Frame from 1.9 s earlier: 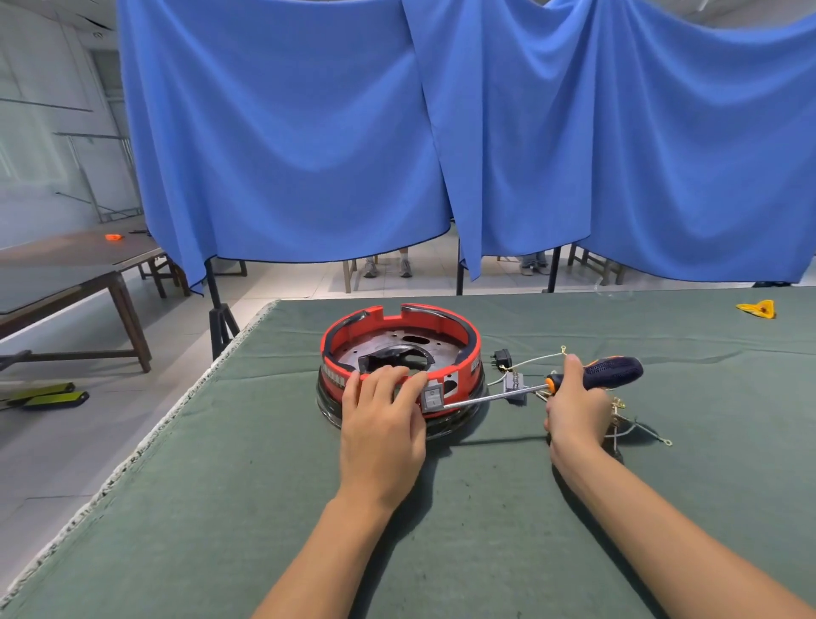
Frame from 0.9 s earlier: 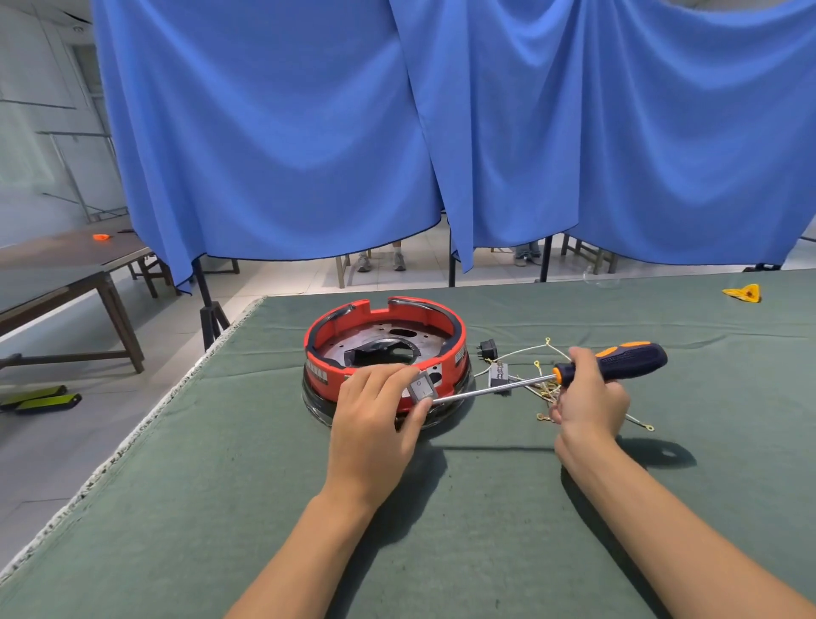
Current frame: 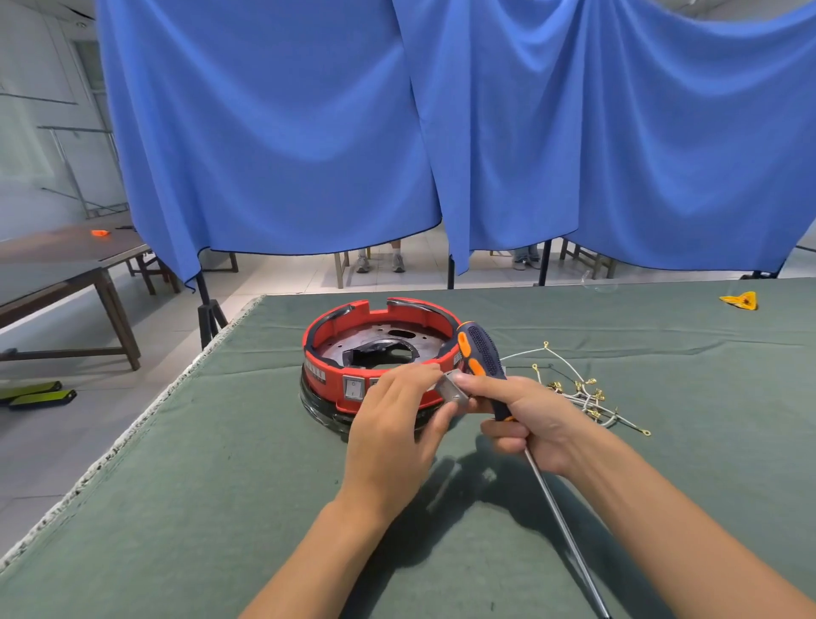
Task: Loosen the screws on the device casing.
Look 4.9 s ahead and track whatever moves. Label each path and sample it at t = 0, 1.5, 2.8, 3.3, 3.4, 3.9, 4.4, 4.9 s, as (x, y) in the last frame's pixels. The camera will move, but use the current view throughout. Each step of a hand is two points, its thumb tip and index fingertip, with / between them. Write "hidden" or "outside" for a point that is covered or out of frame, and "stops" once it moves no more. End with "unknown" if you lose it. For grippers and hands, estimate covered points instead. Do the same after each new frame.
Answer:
black and orange screwdriver: (507, 415) (533, 362) (481, 286) (484, 287) (482, 286) (472, 286) (469, 288) (427, 242)
left hand: (451, 399)/(440, 369) (403, 414)/(395, 377) (404, 405)/(396, 367) stops
right hand: (450, 377)/(455, 387) (528, 327)/(526, 355) (470, 249)/(494, 293) (476, 247)/(494, 288) (473, 249)/(495, 288) (464, 246)/(493, 290) (457, 248)/(491, 291) (410, 217)/(443, 235)

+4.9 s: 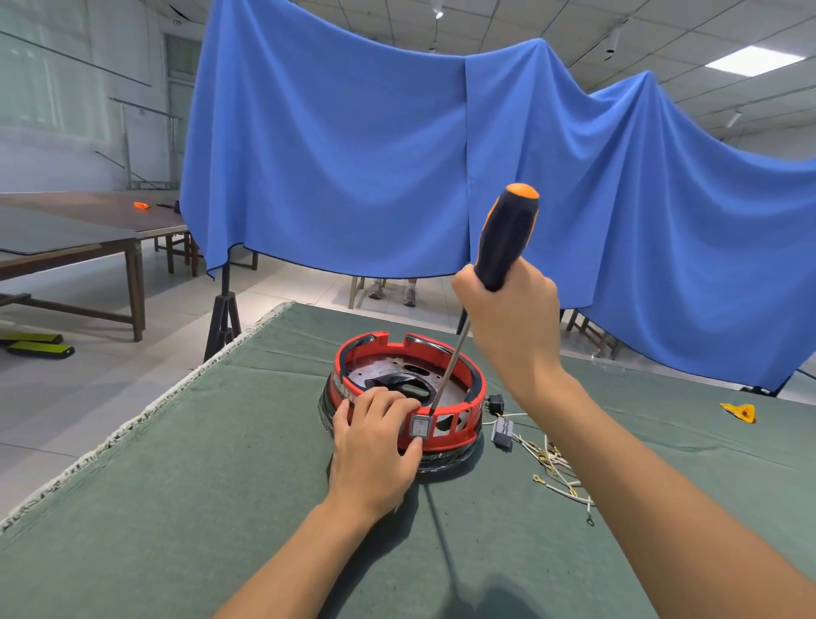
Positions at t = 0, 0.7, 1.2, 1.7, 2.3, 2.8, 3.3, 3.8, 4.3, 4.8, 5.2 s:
black and orange screwdriver: (482, 296) (492, 286) (497, 313) (463, 287) (439, 276) (458, 302) (415, 268) (415, 270) (506, 312) (518, 321) (498, 332)
right hand: (471, 272)/(499, 294) (487, 257)/(495, 285) (495, 280)/(514, 313) (458, 257)/(474, 282) (430, 249)/(441, 272) (448, 274)/(478, 301) (401, 248)/(420, 266) (401, 256)/(415, 274) (502, 274)/(521, 312) (520, 280)/(527, 319) (486, 298)/(508, 334)

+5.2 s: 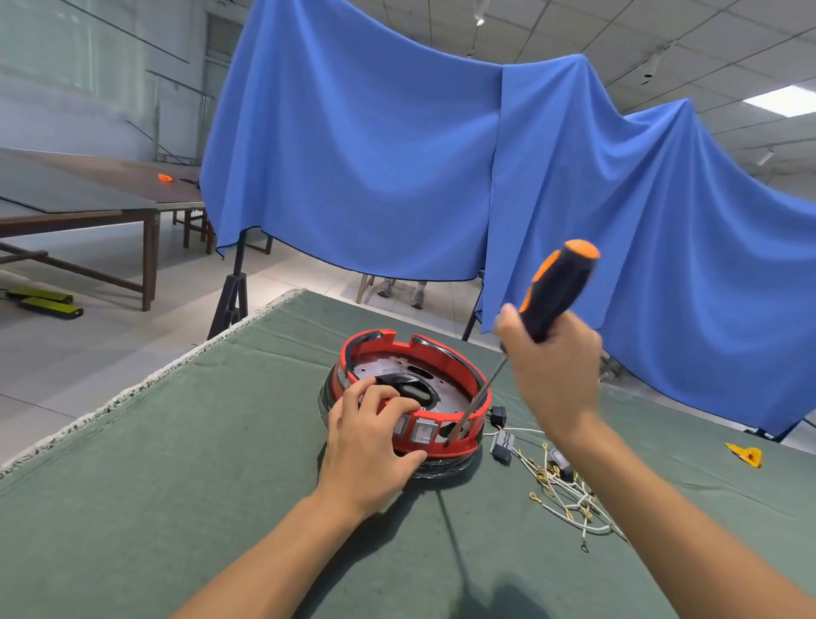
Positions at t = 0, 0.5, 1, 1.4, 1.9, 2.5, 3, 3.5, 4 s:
black and orange screwdriver: (516, 345) (533, 320) (534, 326) (528, 325) (500, 291) (490, 296) (582, 397) (572, 469) (554, 435)
right hand: (508, 308)/(526, 348) (540, 282)/(548, 317) (539, 288)/(556, 330) (533, 290)/(550, 330) (498, 260)/(504, 289) (483, 276)/(487, 296) (602, 376)/(578, 391) (596, 454)/(568, 464) (571, 424)/(549, 431)

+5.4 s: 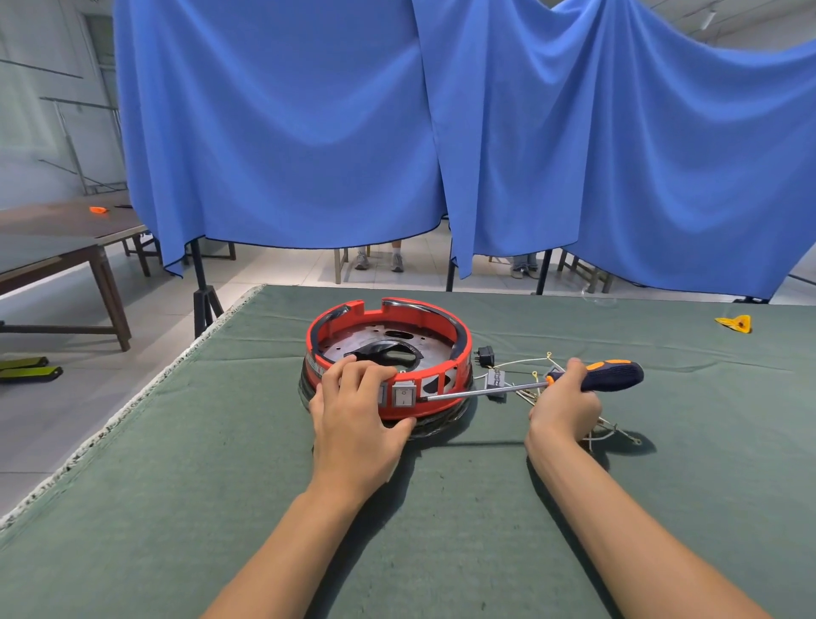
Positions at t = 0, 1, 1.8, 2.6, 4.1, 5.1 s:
black and orange screwdriver: (555, 382) (530, 340) (445, 249) (393, 262) (362, 262) (311, 282)
left hand: (412, 417)/(395, 372) (401, 417)/(394, 369) (400, 418)/(384, 364) stops
right hand: (574, 362)/(544, 373) (535, 316)/(521, 338) (434, 194)/(454, 239) (373, 208)/(403, 236) (327, 217)/(365, 234) (265, 248)/(304, 241)

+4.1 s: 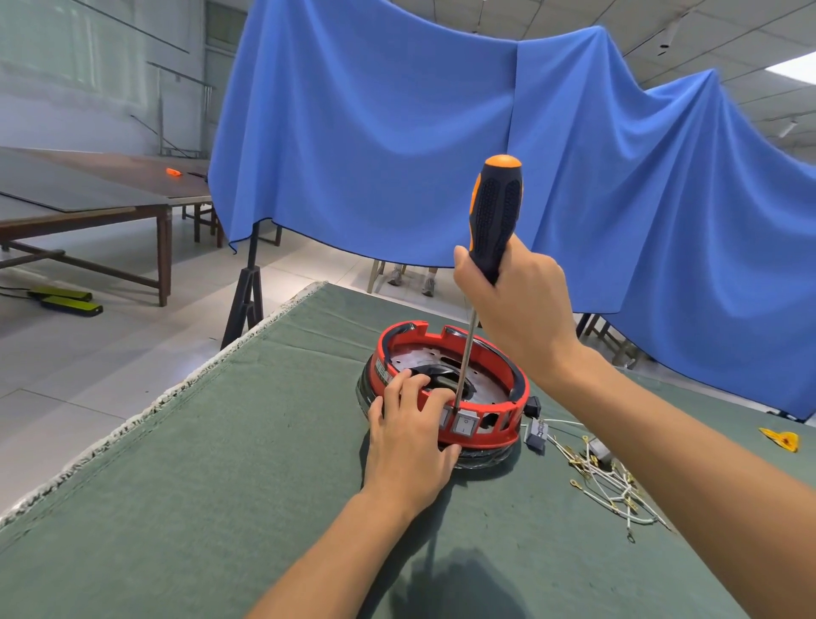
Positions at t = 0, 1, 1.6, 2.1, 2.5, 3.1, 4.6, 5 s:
black and orange screwdriver: (479, 296) (426, 302) (419, 277) (452, 316) (418, 314) (412, 302) (421, 306) (451, 296)
right hand: (459, 249)/(490, 273) (394, 262)/(430, 265) (401, 250)/(424, 261) (426, 281)/(454, 291) (388, 281)/(415, 280) (389, 269)/(417, 276) (398, 277)/(425, 282) (428, 269)/(452, 289)

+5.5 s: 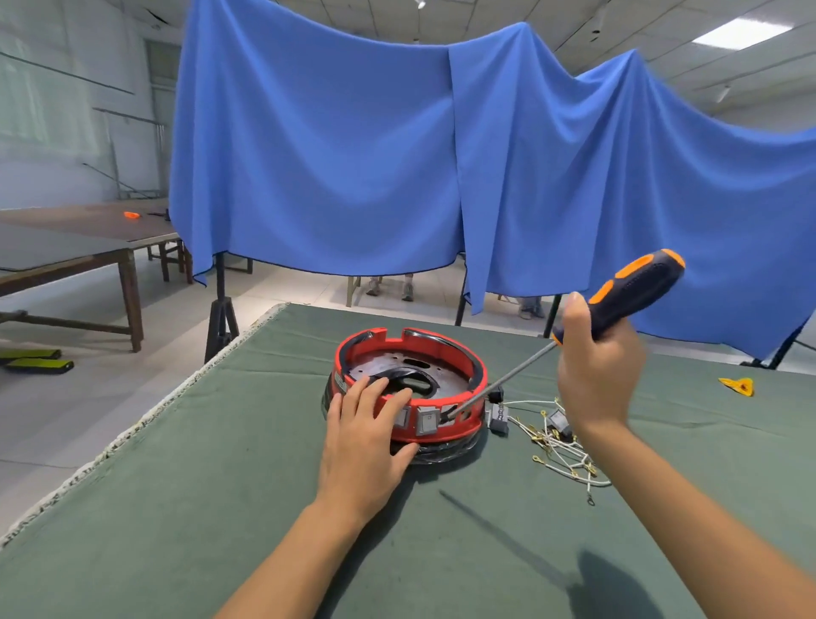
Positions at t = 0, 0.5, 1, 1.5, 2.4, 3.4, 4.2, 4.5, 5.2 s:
black and orange screwdriver: (564, 336) (588, 391) (574, 410) (551, 411) (529, 410) (566, 429) (626, 375) (571, 371) (530, 337)
small gray switch with wires: (427, 420) (427, 420) (427, 420) (427, 424) (483, 423) (536, 434) stops
left hand: (417, 442)/(409, 385) (422, 454)/(416, 398) (425, 456)/(419, 403) (426, 452)/(421, 402) (473, 440)/(479, 405) (402, 431)/(399, 399) (424, 427)/(412, 396) (425, 430)/(417, 394) (431, 432)/(422, 399)
right hand: (576, 296)/(565, 329) (611, 358)/(594, 382) (600, 388)/(569, 402) (564, 395)/(546, 407) (498, 396)/(516, 397) (536, 432)/(557, 414) (656, 350)/(629, 365) (601, 342)/(574, 365) (537, 300)/(550, 338)

